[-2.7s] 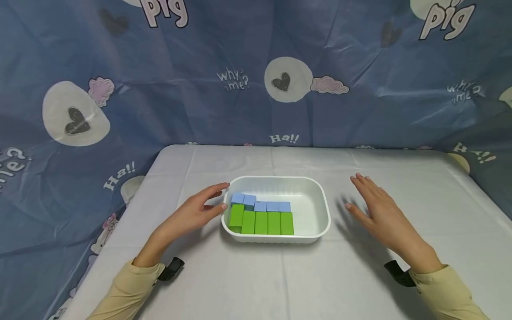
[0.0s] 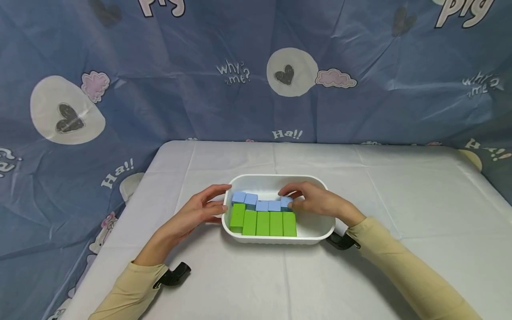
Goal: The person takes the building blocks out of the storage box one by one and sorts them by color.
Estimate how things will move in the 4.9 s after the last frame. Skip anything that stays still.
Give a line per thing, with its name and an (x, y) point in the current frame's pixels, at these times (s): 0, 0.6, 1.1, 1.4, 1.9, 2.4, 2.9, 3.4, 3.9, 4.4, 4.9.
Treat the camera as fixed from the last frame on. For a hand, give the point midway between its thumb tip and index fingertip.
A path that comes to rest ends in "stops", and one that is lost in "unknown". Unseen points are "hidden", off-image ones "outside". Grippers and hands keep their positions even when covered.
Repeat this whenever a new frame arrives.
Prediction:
light blue cube block: (286, 204) (286, 202) (287, 198) (287, 197) (286, 195) (283, 194) (292, 193) (302, 188) (321, 181) (338, 181) (339, 191)
right hand: (280, 201) (281, 203) (280, 200) (279, 199) (280, 196) (278, 196) (286, 193) (297, 188) (316, 180) (332, 181) (333, 192)

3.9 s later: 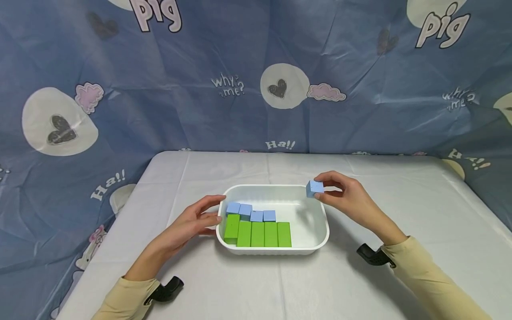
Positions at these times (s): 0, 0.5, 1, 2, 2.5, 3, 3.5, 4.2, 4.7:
light blue cube block: (314, 189) (331, 190) (332, 200) (332, 204) stops
right hand: (310, 189) (325, 189) (326, 200) (326, 205) (326, 194) (315, 194) (296, 203) (278, 211) (269, 210)

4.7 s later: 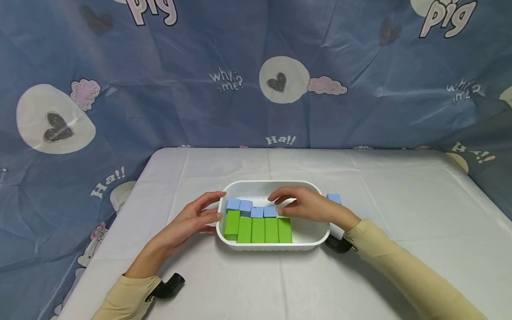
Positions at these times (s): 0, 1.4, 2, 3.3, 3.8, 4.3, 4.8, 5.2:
light blue cube block: (270, 212) (271, 211) (272, 207) (275, 199) (276, 195) (284, 189) (298, 184) (315, 182)
right hand: (269, 207) (264, 211) (266, 206) (270, 198) (272, 194) (282, 189) (296, 183) (312, 181)

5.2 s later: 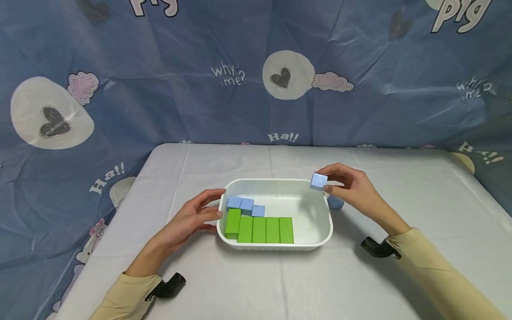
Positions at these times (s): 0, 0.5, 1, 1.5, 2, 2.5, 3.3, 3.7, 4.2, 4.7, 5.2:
light blue cube block: (318, 182) (338, 184) (351, 187) (355, 198) (359, 201) stops
right hand: (316, 181) (335, 182) (348, 184) (353, 193) (357, 197) (358, 199) (351, 191) (336, 190) (315, 191) (292, 191) (276, 193)

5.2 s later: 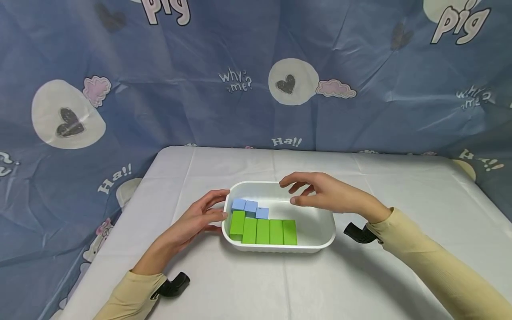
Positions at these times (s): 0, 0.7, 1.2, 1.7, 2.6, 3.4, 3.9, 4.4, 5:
light blue cube block: (262, 213) (262, 213) (262, 213) (262, 213) (263, 211) (264, 206) (261, 201) (260, 198) (264, 193)
right hand: (281, 195) (254, 197) (252, 206) (253, 210) (256, 212) (256, 205) (254, 200) (252, 198) (257, 194)

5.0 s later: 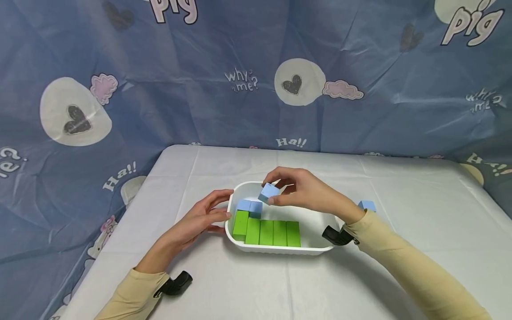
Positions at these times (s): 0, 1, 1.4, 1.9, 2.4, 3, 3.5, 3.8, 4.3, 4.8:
light blue cube block: (269, 194) (303, 184) (316, 186) (330, 189) (347, 189) (365, 191) (381, 194) (388, 199) (390, 207) (391, 209)
right hand: (262, 195) (297, 182) (309, 185) (324, 187) (340, 187) (358, 188) (375, 192) (383, 195) (384, 203) (386, 205)

